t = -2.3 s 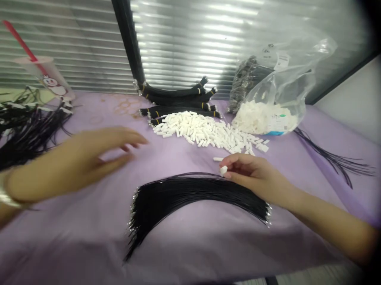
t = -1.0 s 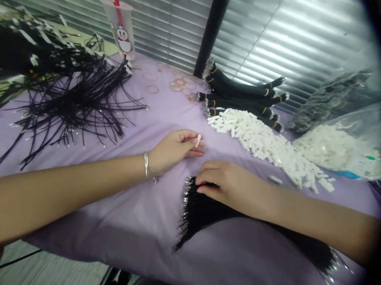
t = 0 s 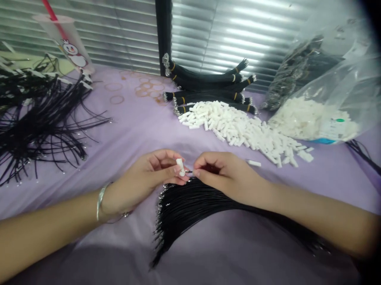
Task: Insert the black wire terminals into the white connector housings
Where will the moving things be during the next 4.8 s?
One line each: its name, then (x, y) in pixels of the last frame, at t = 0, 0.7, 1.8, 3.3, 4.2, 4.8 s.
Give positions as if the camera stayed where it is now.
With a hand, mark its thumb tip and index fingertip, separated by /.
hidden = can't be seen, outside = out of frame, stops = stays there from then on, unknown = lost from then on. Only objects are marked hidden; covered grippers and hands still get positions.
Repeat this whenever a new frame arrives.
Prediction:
white connector housing: (180, 167) (183, 168) (184, 170) (181, 161) (187, 169) (168, 147)
black wires with metal terminals: (211, 171) (211, 175) (209, 174) (195, 167) (249, 176) (186, 152)
left hand: (185, 168)/(185, 163) (186, 169)/(187, 163) (191, 172)/(185, 169) (185, 163)/(182, 160) (193, 172)/(189, 167) (173, 147)/(169, 146)
right hand: (196, 174)/(195, 180) (201, 181)/(203, 185) (197, 179)/(198, 185) (205, 171)/(203, 176) (195, 174)/(195, 178) (184, 181)/(185, 184)

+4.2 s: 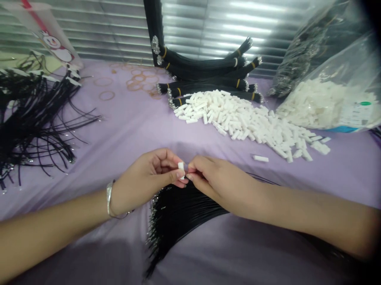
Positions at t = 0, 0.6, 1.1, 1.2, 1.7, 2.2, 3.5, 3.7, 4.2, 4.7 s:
white connector housing: (181, 170) (158, 146) (161, 148) (162, 148) (172, 162) (174, 162) (177, 173) (175, 173) (168, 157) (169, 158)
black wires with metal terminals: (253, 176) (179, 151) (199, 158) (190, 154) (187, 165) (187, 166) (251, 165) (249, 166) (238, 171) (239, 171)
left hand: (188, 173)/(183, 168) (163, 146)/(160, 145) (166, 148)/(162, 144) (168, 149)/(165, 146) (176, 162)/(176, 159) (179, 166)/(177, 162) (184, 176)/(179, 173) (184, 174)/(179, 171) (175, 157)/(169, 154) (175, 158)/(171, 155)
right hand: (192, 174)/(192, 178) (177, 184)/(180, 187) (176, 181)/(175, 186) (175, 182)/(175, 186) (193, 156)/(196, 165) (194, 158)/(197, 164) (185, 165)/(188, 171) (185, 165)/(189, 172) (178, 192)/(179, 194) (178, 186)/(180, 190)

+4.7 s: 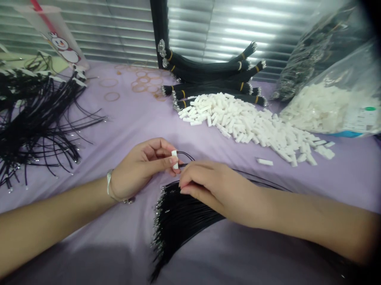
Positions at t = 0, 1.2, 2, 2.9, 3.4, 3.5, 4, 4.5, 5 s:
white connector housing: (175, 159) (178, 162) (178, 165) (171, 154) (174, 151) (172, 158) (172, 170) (169, 159) (172, 160)
black wires with metal terminals: (247, 174) (190, 161) (188, 162) (195, 157) (195, 157) (195, 159) (193, 177) (179, 159) (181, 160)
left hand: (181, 160)/(177, 156) (181, 164)/(183, 157) (182, 166)/(186, 161) (176, 150)/(181, 144) (177, 156)/(181, 146) (175, 158)/(180, 154) (182, 175)/(179, 169) (179, 159)/(179, 157) (181, 161)/(180, 159)
right hand: (184, 187)/(185, 192) (194, 168)/(212, 179) (192, 166)/(207, 178) (213, 174)/(216, 183) (210, 177)/(210, 180) (212, 178)/(214, 183) (232, 158)/(239, 166) (190, 171)/(189, 171) (188, 165)/(191, 167)

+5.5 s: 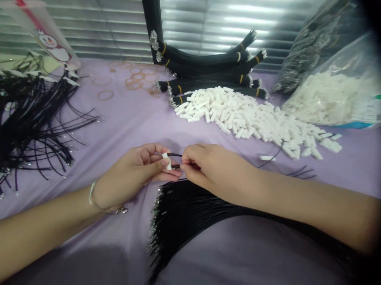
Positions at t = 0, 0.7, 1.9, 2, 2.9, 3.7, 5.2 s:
right hand: (183, 166)/(188, 169) (182, 167)/(188, 170) (177, 182)/(177, 188) (178, 181)/(176, 185) (187, 164)/(189, 169) (180, 167)/(182, 173) (188, 165)/(189, 165)

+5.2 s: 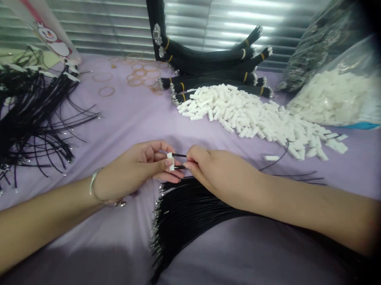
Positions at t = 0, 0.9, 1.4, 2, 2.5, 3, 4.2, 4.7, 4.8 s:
white connector housing: (171, 162) (171, 159) (172, 155) (171, 157) (170, 160) (170, 159) (171, 163) (168, 152) (168, 153)
black wires with metal terminals: (182, 161) (179, 158) (179, 155) (180, 157) (186, 165) (185, 165) (183, 168) (180, 153) (180, 153)
left hand: (178, 161)/(176, 158) (180, 160)/(176, 156) (178, 155)/(178, 152) (178, 158)/(178, 154) (178, 158)/(178, 156) (178, 158)/(177, 157) (180, 164)/(177, 160) (175, 153)/(173, 151) (174, 154)/(173, 151)
right hand: (192, 165)/(193, 164) (189, 165)/(189, 166) (180, 181)/(179, 182) (188, 173)/(183, 181) (191, 160)/(197, 166) (186, 159)/(195, 165) (184, 160)/(189, 169) (182, 171)/(181, 172) (180, 181)/(182, 183)

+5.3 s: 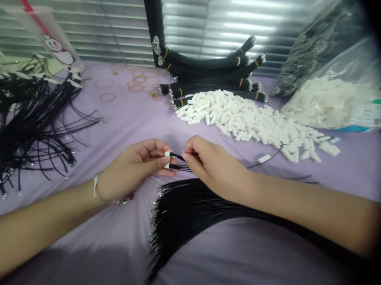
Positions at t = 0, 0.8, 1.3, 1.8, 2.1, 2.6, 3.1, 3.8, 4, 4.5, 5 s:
white connector housing: (167, 160) (169, 162) (166, 161) (168, 166) (169, 163) (168, 158) (165, 157) (165, 155) (118, 111) hidden hidden
black wires with metal terminals: (182, 165) (182, 166) (186, 169) (250, 184) (253, 177) (247, 174) (243, 174) (239, 176) (212, 154) hidden hidden
left hand: (172, 158)/(172, 155) (177, 163)/(174, 162) (175, 160)/(172, 157) (181, 167)/(175, 158) (182, 162)/(176, 156) (173, 160)/(172, 152) (168, 159)/(171, 150) (169, 156)/(171, 148) (137, 126)/(141, 124) unknown
right hand: (187, 156)/(188, 159) (181, 156)/(185, 159) (181, 178)/(176, 174) (231, 256)/(209, 197) (237, 241)/(217, 192) (232, 231)/(216, 187) (231, 233)/(214, 189) (232, 232)/(215, 190) (232, 232)/(215, 189) (237, 238)/(218, 190) (239, 236)/(219, 190)

